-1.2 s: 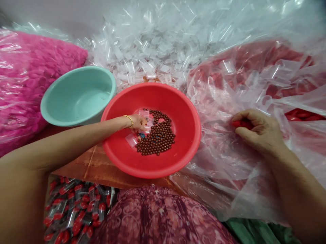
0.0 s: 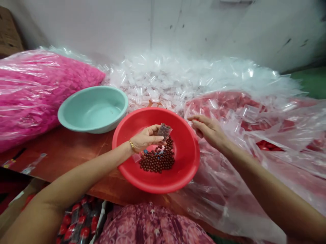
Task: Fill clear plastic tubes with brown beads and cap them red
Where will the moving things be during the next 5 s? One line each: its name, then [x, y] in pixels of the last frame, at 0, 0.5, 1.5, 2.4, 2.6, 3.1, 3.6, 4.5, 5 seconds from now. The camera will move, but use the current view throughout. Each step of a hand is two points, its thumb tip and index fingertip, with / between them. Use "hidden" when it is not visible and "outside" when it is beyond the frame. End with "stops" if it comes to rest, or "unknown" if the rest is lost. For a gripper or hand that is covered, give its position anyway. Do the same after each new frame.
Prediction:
clear plastic tube: [164, 131] [158, 135] [158, 135] [157, 137] [157, 138] [158, 142] [165, 149] [78, 172] hidden
red plastic cap: hidden hidden [176, 129] [166, 133] [163, 134] [164, 138] [170, 146] [81, 165] hidden
red plastic cap: hidden [166, 149] [166, 149] [166, 149] [166, 149] hidden hidden [159, 147] [170, 139]
left hand: [165, 139]/[168, 130] [160, 140]/[162, 137] [160, 142]/[163, 137] [161, 141]/[161, 138] [161, 141]/[162, 137] [163, 147]/[160, 145] [165, 157]/[162, 156] [91, 168]/[89, 170] [114, 154]/[115, 151]
right hand: [191, 124]/[187, 122] [165, 132]/[163, 127] [170, 124]/[165, 125] [159, 126]/[155, 130] [160, 128]/[155, 131] [160, 142]/[158, 132] [175, 115]/[158, 125] [162, 146]/[163, 146] [168, 140]/[170, 141]

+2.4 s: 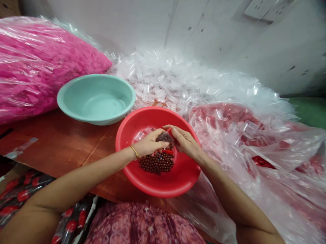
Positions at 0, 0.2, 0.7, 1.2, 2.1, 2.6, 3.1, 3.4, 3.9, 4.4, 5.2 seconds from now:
clear plastic tube: [164, 138] [164, 139] [164, 144] [171, 152] [76, 164] hidden hidden hidden hidden hidden hidden
clear plastic tube: hidden hidden hidden hidden [158, 141] [158, 141] [158, 141] [157, 139] [155, 137] [159, 138] [172, 142]
red plastic cap: [175, 136] [172, 137] [170, 141] [178, 150] [80, 157] hidden hidden hidden hidden hidden hidden
red plastic cap: [169, 152] [169, 152] hidden hidden [163, 148] [174, 141] [189, 132] [191, 131] [193, 131] [194, 131] [196, 137]
left hand: [168, 144]/[168, 140] [168, 144]/[169, 139] [169, 150]/[166, 147] [170, 160]/[167, 158] [91, 161]/[88, 163] [121, 150]/[121, 147] [154, 142]/[152, 139] [154, 136]/[151, 135] [149, 141]/[150, 138] [163, 159]/[160, 160] [173, 151]/[173, 146]
right hand: [170, 128]/[163, 131] [171, 130]/[162, 132] [167, 144]/[164, 133] [191, 120]/[168, 127] [165, 148]/[165, 147] [172, 143]/[173, 144] [183, 137]/[184, 138] [184, 137]/[185, 139] [185, 137]/[186, 139] [186, 136]/[187, 139] [192, 134]/[191, 134]

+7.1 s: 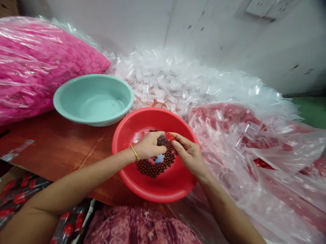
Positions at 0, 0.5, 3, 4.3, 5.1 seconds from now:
clear plastic tube: [134, 155] [134, 155] [134, 155] hidden [171, 148]
left hand: [165, 150]/[169, 145] [170, 152]/[168, 146] [100, 149]/[100, 145] [160, 170]/[158, 170] [176, 153]/[174, 150]
right hand: [172, 143]/[165, 136] [176, 141]/[171, 133] unknown

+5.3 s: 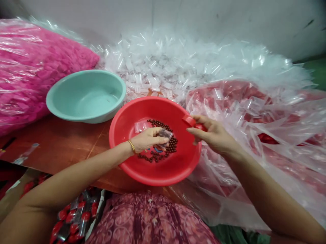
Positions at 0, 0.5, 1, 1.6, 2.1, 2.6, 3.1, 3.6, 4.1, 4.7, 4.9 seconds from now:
clear plastic tube: [166, 135] [160, 135] [157, 129] [159, 134] [158, 129] [156, 127] [162, 136] [151, 133] hidden hidden hidden
red plastic cap: [190, 121] [163, 123] [162, 122] [166, 130] [168, 124] [164, 121] [166, 133] [155, 127] hidden hidden hidden
red plastic cap: hidden hidden hidden hidden hidden hidden [159, 121] hidden hidden [179, 127] [184, 131]
left hand: [170, 141]/[170, 138] [162, 143]/[163, 140] [161, 137]/[163, 132] [164, 143]/[165, 140] [170, 129]/[165, 135] [170, 132]/[165, 127] [165, 143]/[162, 142] [163, 139]/[160, 133] unknown
right hand: [185, 129]/[184, 121] [164, 129]/[163, 123] [167, 124]/[158, 120] [168, 136]/[162, 134] [172, 118]/[165, 116] [175, 123]/[168, 120] [167, 131]/[159, 128] [172, 115]/[160, 111] [167, 127]/[165, 124] [179, 131]/[178, 135] [183, 136]/[182, 137]

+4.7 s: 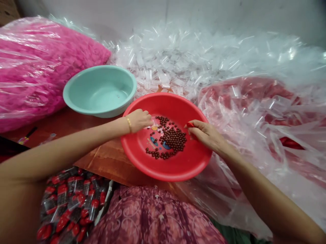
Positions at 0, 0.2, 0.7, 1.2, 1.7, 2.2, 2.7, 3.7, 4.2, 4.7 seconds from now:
clear plastic tube: [148, 124] [147, 123] [154, 129] [185, 133] [186, 122] [171, 113] [167, 109] [178, 121] [175, 114] [177, 118]
red plastic cap: [190, 125] [195, 129] [196, 129] [200, 128] [213, 125] [180, 130] [181, 128] [195, 112] [193, 106] [188, 110]
left hand: [145, 125]/[147, 126] [145, 125]/[143, 127] [158, 136]/[153, 135] [184, 136]/[181, 135] [187, 129]/[189, 123] [174, 118]/[174, 110] [169, 116]/[170, 108] [182, 127]/[180, 125] [182, 119]/[181, 116] [183, 124]/[183, 122]
right hand: [190, 129]/[189, 132] [195, 134]/[193, 135] [196, 133]/[193, 136] [199, 131]/[197, 134] [208, 125]/[204, 124] [180, 135]/[181, 136] [180, 133]/[181, 135] [193, 102]/[187, 109] [187, 109]/[182, 110] [192, 119]/[183, 116]

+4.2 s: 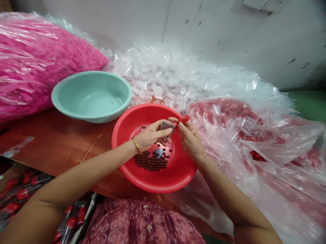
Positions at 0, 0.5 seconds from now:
right hand: [179, 123]/[174, 122] [182, 131]/[174, 128]

